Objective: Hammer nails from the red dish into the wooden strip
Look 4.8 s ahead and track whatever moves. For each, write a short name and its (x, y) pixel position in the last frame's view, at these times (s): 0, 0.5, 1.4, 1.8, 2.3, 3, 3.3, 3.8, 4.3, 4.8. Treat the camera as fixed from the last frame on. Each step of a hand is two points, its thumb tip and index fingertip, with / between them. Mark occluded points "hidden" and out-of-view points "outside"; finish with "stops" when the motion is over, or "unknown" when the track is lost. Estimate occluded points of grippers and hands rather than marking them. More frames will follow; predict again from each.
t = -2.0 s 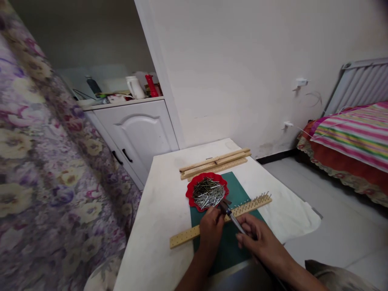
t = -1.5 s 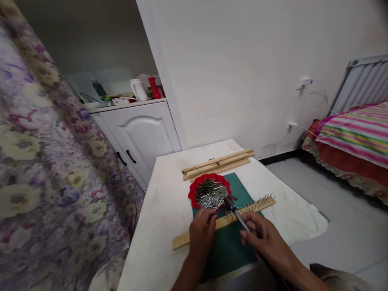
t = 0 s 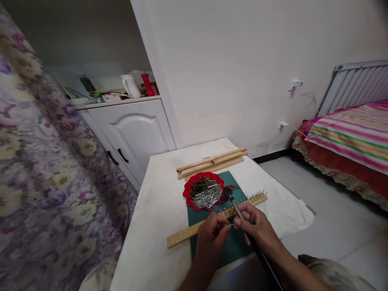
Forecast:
claw hammer with black grip: (243, 219) (243, 219) (245, 219) (243, 226) (243, 230) (244, 228) (242, 232) (241, 230) (243, 222) (241, 220)
steel nail: (230, 225) (231, 224) (222, 213) (224, 214) (223, 216) (223, 216) (223, 216) (223, 216) (223, 215) hidden
left hand: (228, 227)/(228, 230) (229, 225)/(230, 225) (220, 215)/(224, 217) (221, 216)/(224, 219) (221, 216)/(224, 219) (222, 216)/(224, 220) (220, 217)/(224, 221) (220, 217)/(224, 220) (202, 207)/(205, 207) (197, 194)/(200, 196)
right hand: (234, 218)/(236, 215) (234, 219)/(235, 215) (236, 216)/(239, 214) (237, 229)/(239, 227) (239, 235)/(238, 232) (240, 232)/(240, 230) (238, 236)/(238, 234) (238, 235)/(237, 233) (235, 221)/(237, 219) (234, 221)/(236, 221)

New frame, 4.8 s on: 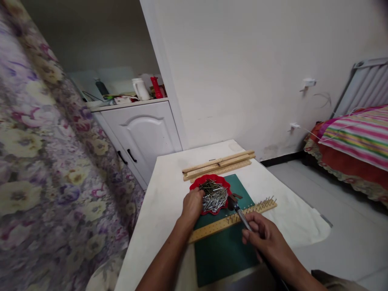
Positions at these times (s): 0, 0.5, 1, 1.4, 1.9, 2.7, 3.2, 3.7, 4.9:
claw hammer with black grip: (249, 227) (248, 228) (248, 227) (249, 225) (248, 226) (252, 226) (246, 232) (243, 238) (247, 232)
steel nail: hidden hidden (201, 206) (232, 226) (232, 227) (222, 217) stops
left hand: (202, 196)/(205, 198) (204, 202)/(206, 203) (200, 209)/(202, 209) (223, 229)/(227, 232) (232, 229)/(232, 229) (222, 218)/(224, 220) (222, 218)/(225, 221) stops
right hand: (241, 229)/(243, 228) (241, 230)/(243, 228) (241, 228)/(242, 226) (238, 223)/(242, 219) (239, 226)/(240, 221) (243, 223)/(244, 220) (238, 234)/(239, 231) (238, 245)/(237, 240) (241, 235)/(241, 232)

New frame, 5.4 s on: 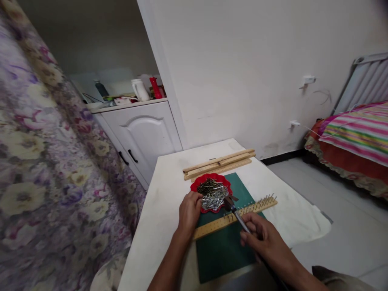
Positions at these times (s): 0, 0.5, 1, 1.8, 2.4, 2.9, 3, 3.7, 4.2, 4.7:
claw hammer with black grip: (246, 230) (245, 229) (245, 228) (251, 223) (257, 222) (255, 225) (255, 226) (251, 240) (249, 246) (247, 246)
steel nail: hidden hidden (210, 201) (237, 228) (223, 222) (225, 219) (224, 218) (226, 220) (225, 222) (225, 223)
left hand: (201, 200)/(204, 199) (204, 202)/(208, 202) (210, 204)/(213, 206) (235, 230)/(236, 230) (221, 222)/(223, 225) (223, 221)/(227, 223) (222, 221)/(226, 223) (224, 222)/(227, 226) (223, 224)/(227, 227) (222, 224)/(225, 228)
right hand: (240, 232)/(240, 229) (240, 233)/(239, 232) (238, 230)/(239, 227) (241, 222)/(243, 217) (246, 218)/(248, 216) (245, 221)/(246, 218) (245, 222)/(246, 219) (244, 242)/(243, 239) (244, 251)/(244, 248) (244, 251)/(243, 249)

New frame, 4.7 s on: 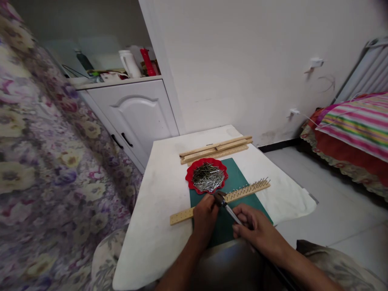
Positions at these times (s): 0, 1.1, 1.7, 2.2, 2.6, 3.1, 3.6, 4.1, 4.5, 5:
claw hammer with black grip: (239, 222) (243, 207) (241, 205) (236, 200) (233, 198) (235, 200) (240, 200) (238, 208) (235, 215) (236, 213)
steel nail: hidden hidden (206, 182) (224, 198) (215, 198) (206, 194) (213, 196) stops
left hand: (216, 204)/(219, 207) (205, 186)/(207, 185) (206, 184)/(208, 185) (222, 204)/(228, 204) (218, 201)/(217, 200) (209, 197)/(209, 197) (213, 199)/(216, 201) stops
right hand: (235, 226)/(235, 224) (236, 206)/(237, 205) (233, 204)/(234, 203) (226, 198)/(229, 192) (225, 197)/(227, 191) (226, 196)/(228, 193) (230, 198)/(233, 193) (229, 207)/(231, 203) (229, 218)/(229, 214) (231, 215)/(230, 211)

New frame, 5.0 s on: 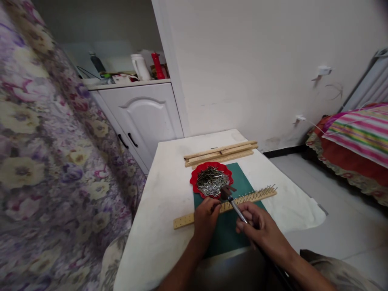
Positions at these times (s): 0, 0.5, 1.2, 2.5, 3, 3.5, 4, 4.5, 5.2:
claw hammer with black grip: (244, 220) (249, 214) (248, 213) (248, 213) (249, 213) (250, 213) (248, 222) (245, 227) (244, 229)
steel nail: hidden hidden hidden (233, 218) (220, 212) (220, 207) stops
left hand: (219, 206)/(222, 206) (209, 191)/(210, 191) (212, 190)/(213, 191) (235, 220)/(233, 222) (220, 214)/(221, 216) (220, 207)/(221, 209) (220, 209)/(223, 210) stops
right hand: (238, 222)/(237, 218) (240, 213)/(242, 211) (239, 212)/(241, 210) (238, 213)/(239, 204) (240, 213)/(242, 206) (240, 212)/(242, 206) (242, 224)/(243, 221) (241, 233)/(243, 231) (239, 233)/(239, 229)

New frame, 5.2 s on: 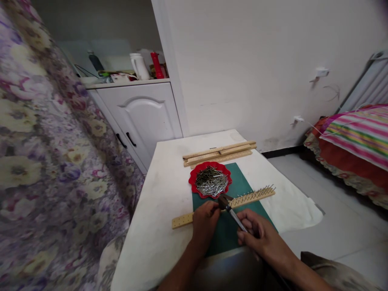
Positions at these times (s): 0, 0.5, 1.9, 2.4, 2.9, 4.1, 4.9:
claw hammer with black grip: (243, 228) (272, 208) (258, 206) (254, 206) (248, 209) (252, 210) (253, 212)
wooden strip studded with nails: (224, 207) (225, 207) (233, 201) stops
steel nail: hidden hidden hidden (212, 187) (225, 198) (221, 203) (224, 198)
left hand: (218, 210)/(221, 211) (204, 218)/(207, 209) (209, 190)/(211, 191) (212, 188)/(213, 190) (229, 200)/(228, 197) (223, 206)/(224, 207) (224, 200)/(226, 200)
right hand: (238, 232)/(238, 229) (264, 204)/(262, 200) (252, 201)/(248, 197) (247, 204)/(245, 201) (238, 208)/(238, 203) (244, 209)/(243, 205) (245, 211)/(245, 207)

